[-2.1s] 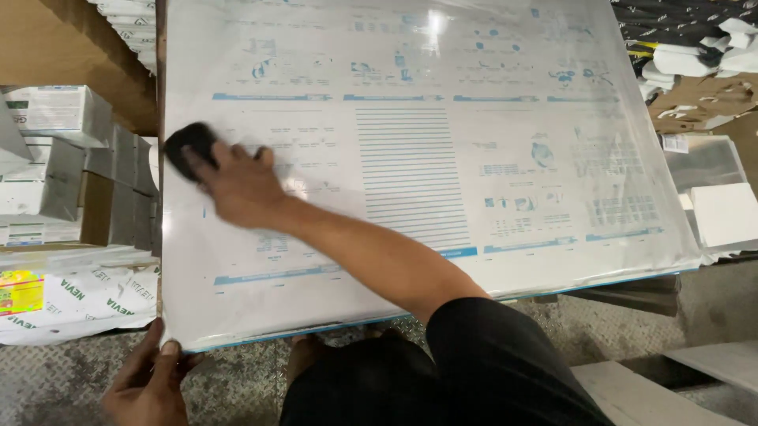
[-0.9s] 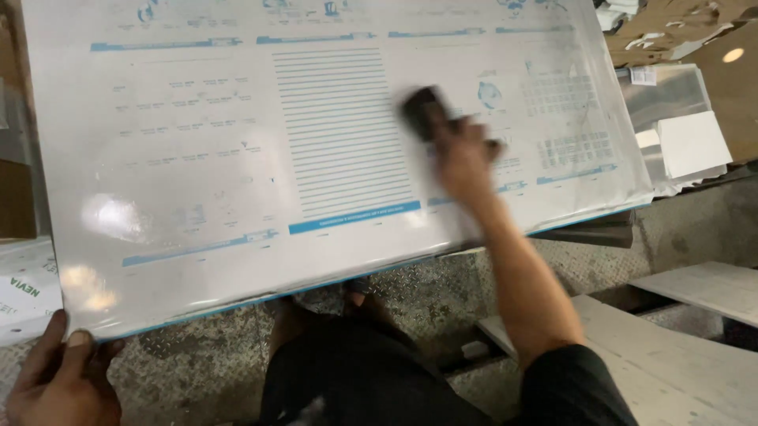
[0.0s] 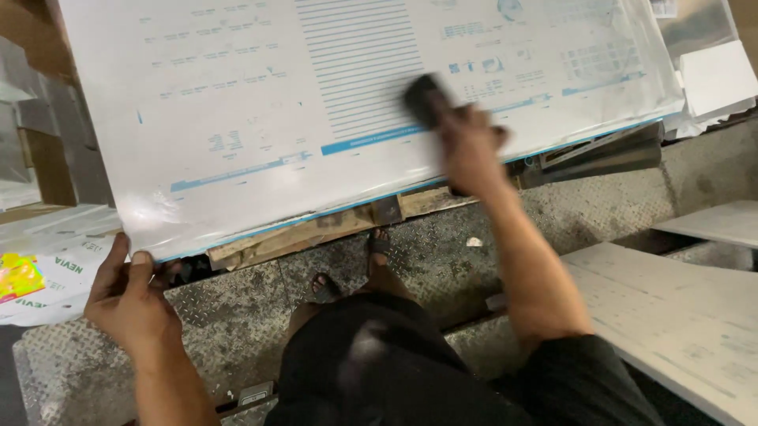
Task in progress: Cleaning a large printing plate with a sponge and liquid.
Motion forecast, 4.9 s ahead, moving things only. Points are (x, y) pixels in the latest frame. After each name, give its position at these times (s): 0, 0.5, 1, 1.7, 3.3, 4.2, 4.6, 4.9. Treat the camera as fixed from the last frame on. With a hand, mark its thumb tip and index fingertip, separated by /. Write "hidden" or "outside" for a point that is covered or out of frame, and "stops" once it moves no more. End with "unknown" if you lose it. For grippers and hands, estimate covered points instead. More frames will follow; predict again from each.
black sponge: (432, 109) (320, 169) (417, 115) (426, 118) outside outside outside outside
large white printing plate with blue print: (355, 12) (352, 28) outside outside outside outside outside outside
left hand: (141, 256)/(123, 237) (142, 257)/(124, 239) (167, 274)/(152, 253) (65, 134)/(82, 124) (104, 115)/(102, 94) (127, 111)/(124, 93) (118, 114)/(112, 96) (116, 115)/(110, 98)
right hand: (447, 140)/(435, 100) (341, 206)/(326, 163) (422, 140)/(417, 104) (433, 145)/(429, 108) outside outside outside outside

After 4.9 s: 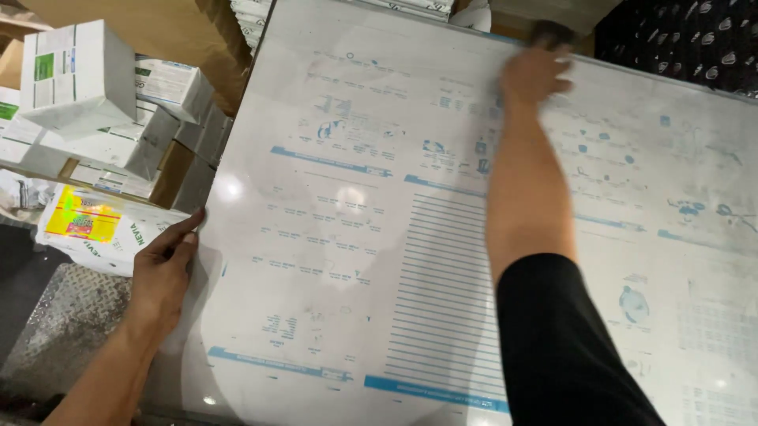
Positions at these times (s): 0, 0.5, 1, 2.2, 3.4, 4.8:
black sponge: (548, 40) (504, 54) (416, 41) (443, 73) (719, 231) (346, 165)
large white printing plate with blue print: (464, 195) (472, 199) (466, 193) (480, 198) stops
left hand: (195, 238)/(202, 217) (202, 235)/(210, 215) (201, 228)/(207, 208) (206, 218)/(212, 197) (218, 217)/(224, 199) (214, 216)/(219, 195)
right hand: (519, 60)/(546, 43) (507, 81)/(514, 52) (404, 73)/(421, 55) (456, 98)/(451, 69) (673, 232)/(700, 213) (379, 198)/(360, 159)

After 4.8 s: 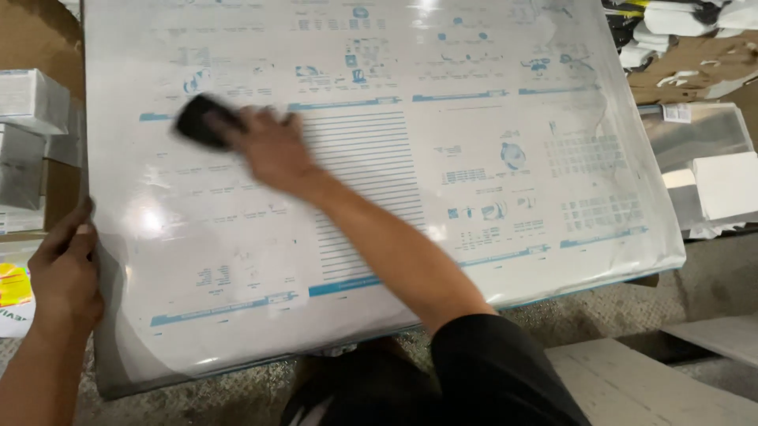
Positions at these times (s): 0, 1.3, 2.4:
black sponge: (213, 124) (84, 7) outside
large white printing plate with blue print: (351, 109) (315, 109) (352, 131)
left hand: (91, 223)/(88, 201) (95, 242)/(97, 221) (105, 239)/(103, 220)
right hand: (264, 146)/(226, 114) (142, 39)/(106, 27) (421, 11)/outside

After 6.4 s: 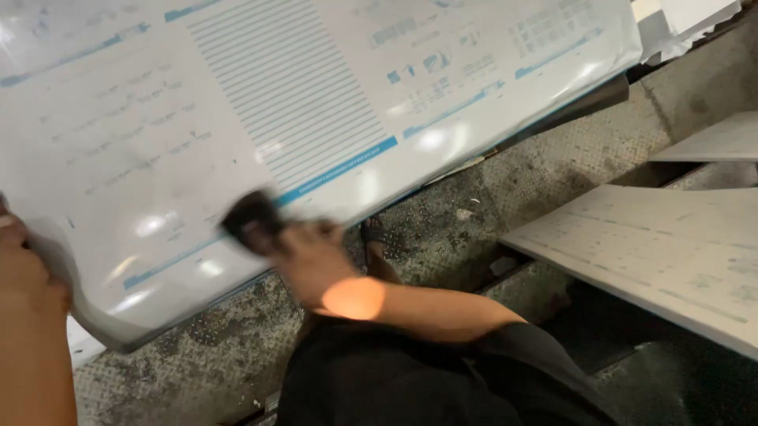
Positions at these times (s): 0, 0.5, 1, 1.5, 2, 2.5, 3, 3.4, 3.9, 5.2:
black sponge: (261, 226) (492, 140) (546, 97) (511, 126) (568, 147) (710, 47) outside outside outside outside
large white printing plate with blue print: hidden (251, 36) (253, 2) (262, 3) outside outside outside outside outside outside
right hand: (299, 262)/(256, 231) (470, 166)/(488, 135) (540, 108)/(560, 87) (509, 141)/(521, 111) (590, 161)/(573, 136) (749, 70)/(706, 54) outside outside outside outside

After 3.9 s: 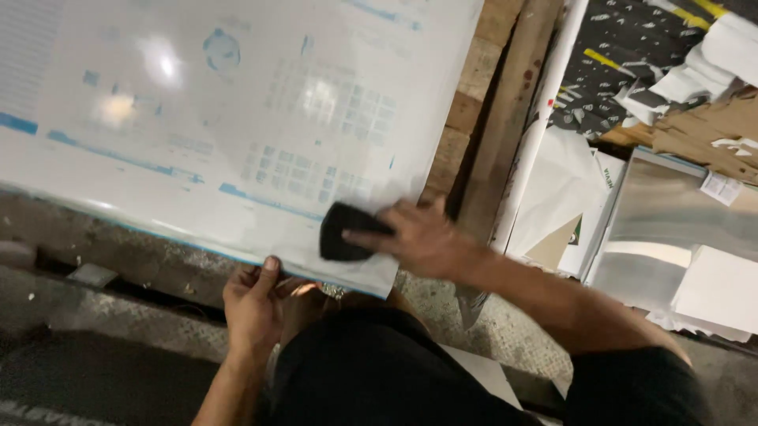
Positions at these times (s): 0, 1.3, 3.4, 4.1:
black sponge: (355, 232) outside hidden outside
large white printing plate with blue print: (41, 18) (46, 21) outside outside
left hand: (269, 258)/(274, 254) (284, 260)/(278, 246) (276, 260)/(268, 251) (269, 263)/(261, 255)
right hand: (397, 239)/(348, 223) (469, 8)/outside unknown

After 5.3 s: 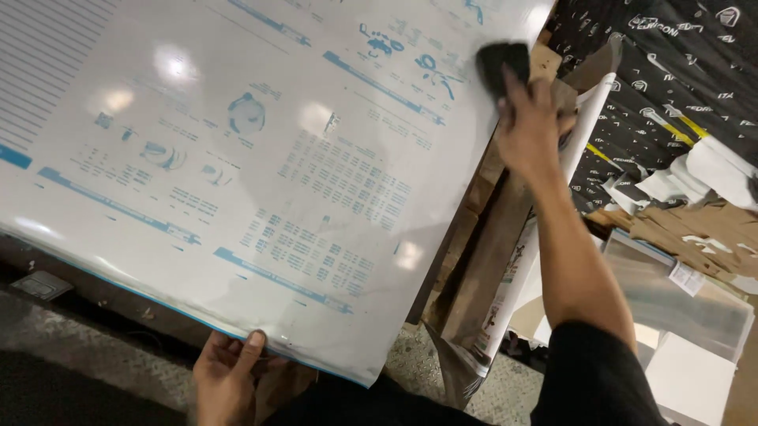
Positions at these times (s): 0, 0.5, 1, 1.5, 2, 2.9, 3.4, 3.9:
black sponge: (506, 73) (467, 148) (417, 243) (395, 279) (286, 231) outside (363, 18) (197, 171)
large white printing plate with blue print: (107, 9) (118, 128) (8, 185) (23, 161) outside outside outside outside
left hand: (256, 335)/(248, 318) (253, 351)/(249, 335) (235, 345)/(241, 334) (245, 331)/(248, 328) (240, 329)/(242, 317) (253, 334)/(252, 315) (266, 340)/(262, 313) (263, 334)/(258, 313)
right hand: (511, 95)/(513, 60) (510, 149)/(508, 140) (432, 281)/(413, 247) (372, 318)/(373, 286) (317, 278)/(273, 241) outside (395, 64)/(378, 38) (257, 142)/(193, 141)

